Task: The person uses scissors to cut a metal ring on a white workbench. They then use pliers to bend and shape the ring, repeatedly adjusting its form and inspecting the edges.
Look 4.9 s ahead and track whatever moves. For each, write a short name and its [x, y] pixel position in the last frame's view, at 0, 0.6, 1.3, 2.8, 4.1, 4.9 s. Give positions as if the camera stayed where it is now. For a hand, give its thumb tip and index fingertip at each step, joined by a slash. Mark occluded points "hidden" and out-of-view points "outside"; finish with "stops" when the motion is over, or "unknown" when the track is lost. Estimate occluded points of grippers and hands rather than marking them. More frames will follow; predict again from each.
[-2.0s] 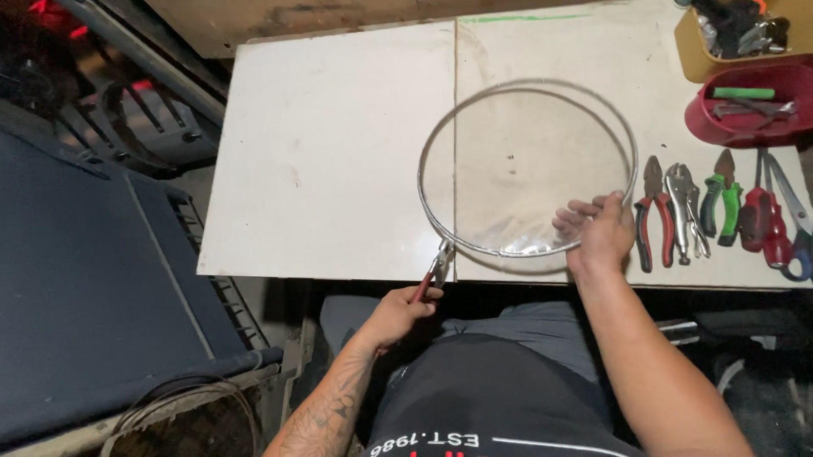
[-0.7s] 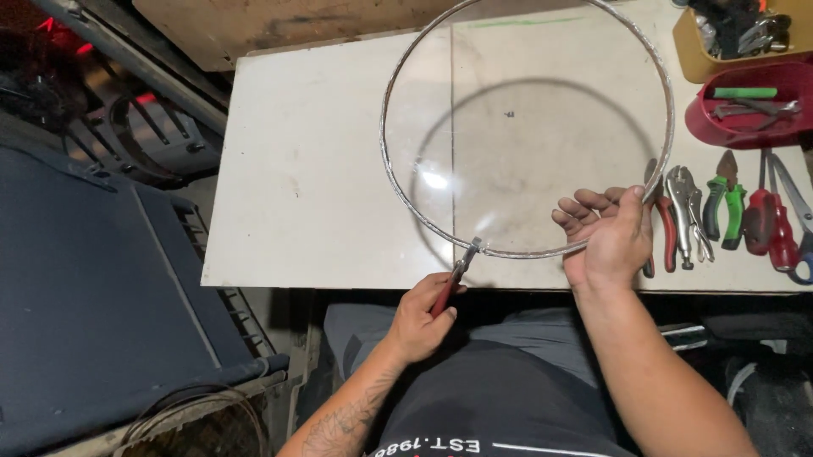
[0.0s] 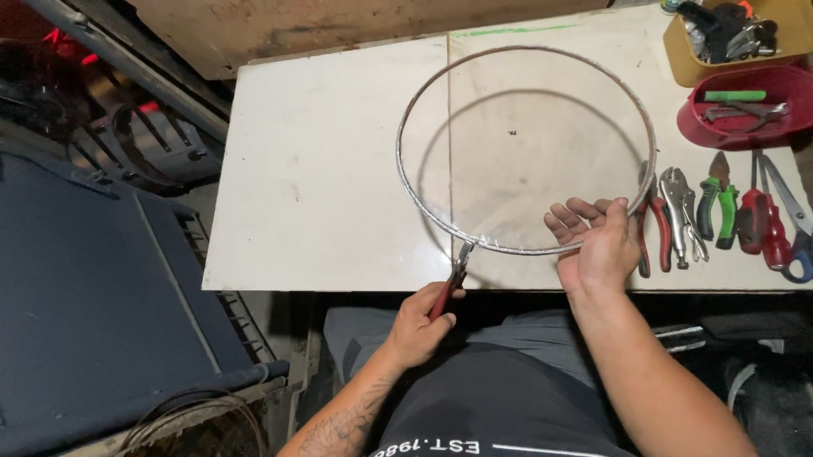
metal ring with clear film: [526, 150] [527, 153] [551, 124] [545, 105] [561, 113] [589, 96]
left hand: [452, 316]/[462, 294] [442, 312]/[452, 310] [454, 321]/[465, 307] [430, 315]/[446, 306] [443, 313]/[463, 288] [450, 316]/[473, 293]
right hand: [624, 202]/[602, 207] [618, 207]/[600, 211] [637, 210]/[615, 215] [664, 181]/[632, 184] [673, 185]/[651, 175] [675, 200]/[655, 185]

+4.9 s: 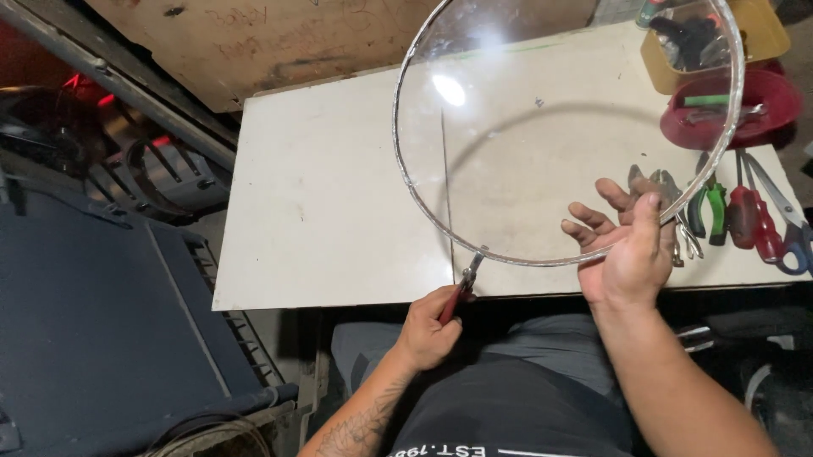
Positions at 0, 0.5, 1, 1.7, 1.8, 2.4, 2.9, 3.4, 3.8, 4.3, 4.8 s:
metal ring with clear film: [567, 104] [566, 96] [583, 86] [584, 94] [584, 96] [586, 96] [578, 103] [573, 101] [564, 83] [571, 81] [554, 103]
red-handled slip-joint pliers: [465, 284] [454, 281] [447, 278] [454, 275] [455, 276] [463, 280] [468, 282] [470, 285] [427, 269] [456, 274] [462, 275]
left hand: [451, 320]/[472, 297] [433, 316]/[452, 298] [431, 308]/[449, 281] [438, 310]/[456, 294] [440, 311]/[460, 288] [445, 315]/[464, 297] [447, 315]/[466, 304] [451, 319]/[464, 308] [402, 297]/[425, 275] [441, 311]/[463, 281] [452, 311]/[470, 282]
right hand: [655, 195]/[636, 183] [677, 191]/[637, 187] [702, 161]/[668, 162] [690, 175]/[655, 175] [687, 177]/[652, 175] [677, 189]/[640, 182] [662, 197]/[629, 188] [672, 206]/[624, 195] [712, 148]/[661, 148] [680, 173]/[636, 172] [664, 179]/[625, 180]

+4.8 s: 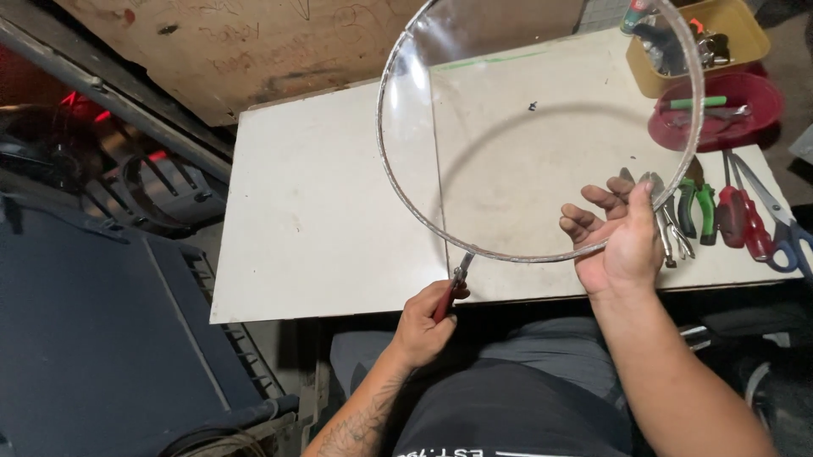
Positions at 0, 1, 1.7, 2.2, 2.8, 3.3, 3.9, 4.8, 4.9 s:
metal ring with clear film: [540, 110] [535, 134] [543, 112] [543, 98] [554, 104] [532, 92] [539, 102] [546, 111] [544, 112]
red-handled slip-joint pliers: [456, 282] [453, 282] [445, 283] [445, 280] [466, 286] [438, 278] [442, 272] [474, 286] [473, 288]
left hand: [448, 318]/[465, 289] [444, 316]/[458, 303] [425, 318]/[444, 301] [433, 316]/[452, 289] [458, 326]/[474, 304] [414, 313]/[435, 294] [428, 312]/[448, 291] [465, 327]/[483, 303] [464, 327]/[480, 313]
right hand: [650, 183]/[612, 184] [637, 198]/[603, 197] [669, 193]/[616, 191] [651, 181]/[619, 177] [645, 203]/[611, 195] [680, 165]/[625, 169] [635, 176]/[597, 181] [609, 201]/[573, 196] [604, 204]/[570, 199]

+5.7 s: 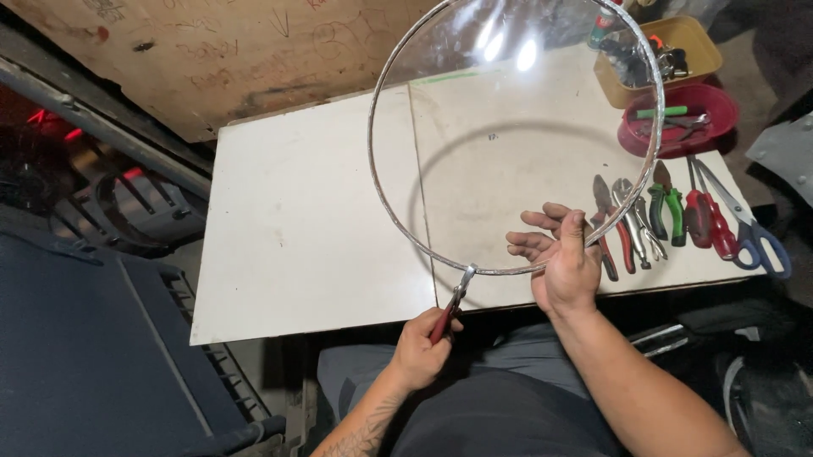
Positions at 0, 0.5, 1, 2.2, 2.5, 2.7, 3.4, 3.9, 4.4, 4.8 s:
metal ring with clear film: [516, 129] [475, 109] [466, 106] [519, 119] [532, 120] [540, 112] [544, 123] [531, 151] [523, 171] [530, 157]
red-handled slip-joint pliers: [455, 302] [410, 300] [360, 286] [444, 285] [442, 288] [438, 287] [446, 289] [448, 289] [447, 293] [445, 296]
left hand: [444, 337]/[460, 329] [393, 333]/[411, 312] [336, 318]/[365, 293] [445, 320]/[459, 298] [435, 325]/[451, 312] [431, 323]/[447, 314] [433, 325]/[450, 315] [444, 321]/[460, 300] [438, 326]/[454, 317] [446, 327]/[458, 314]
right hand: [578, 214]/[546, 209] [699, 161]/[614, 157] [599, 91]/[592, 96] [531, 225]/[557, 187] [523, 234]/[550, 195] [521, 238]/[549, 198] [519, 240]/[548, 206] [530, 234]/[544, 212] [525, 240]/[538, 220] [519, 244]/[539, 220]

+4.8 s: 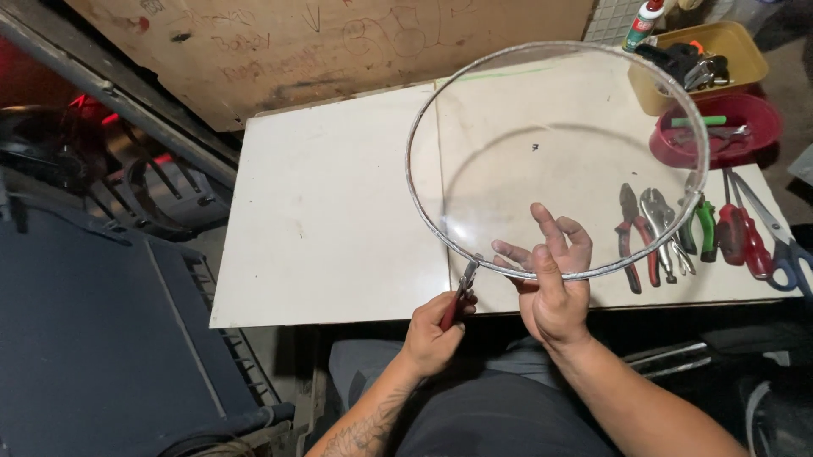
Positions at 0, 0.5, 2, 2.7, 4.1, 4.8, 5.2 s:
metal ring with clear film: [556, 160] [569, 154] [504, 194] stops
red-handled slip-joint pliers: [461, 294] [467, 293] [378, 246] [378, 246] [373, 247] [379, 232] [389, 227]
left hand: [460, 325]/[473, 314] [454, 332]/[468, 313] [404, 261]/[395, 246] [403, 262]/[394, 248] [368, 254]/[364, 252] [369, 225]/[370, 233] [376, 217]/[378, 226]
right hand: [540, 247]/[562, 224] [550, 236]/[568, 216] [528, 255]/[537, 240] stops

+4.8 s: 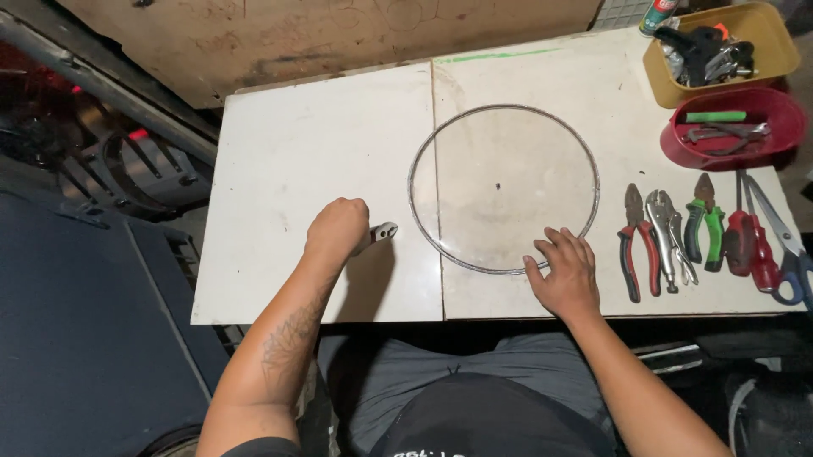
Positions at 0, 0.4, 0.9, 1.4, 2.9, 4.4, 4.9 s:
metal ring with clear film: [503, 189] [503, 189] [503, 189] [503, 189] [488, 191] [480, 220] [482, 213]
red-handled slip-joint pliers: [366, 239] [376, 233] [384, 239] [372, 244] [363, 256] stops
left hand: [356, 226]/[357, 234] [363, 217]/[366, 226] [374, 238]/[372, 239] [373, 250]/[362, 243] [421, 240]/[412, 224] [400, 262]/[397, 249] [405, 261]/[402, 247]
right hand: [526, 259]/[536, 245] [526, 260]/[537, 245] [525, 259]/[536, 245] [524, 259]/[537, 234] [552, 254]/[575, 230] [576, 239]/[579, 237] [566, 245]/[580, 227]

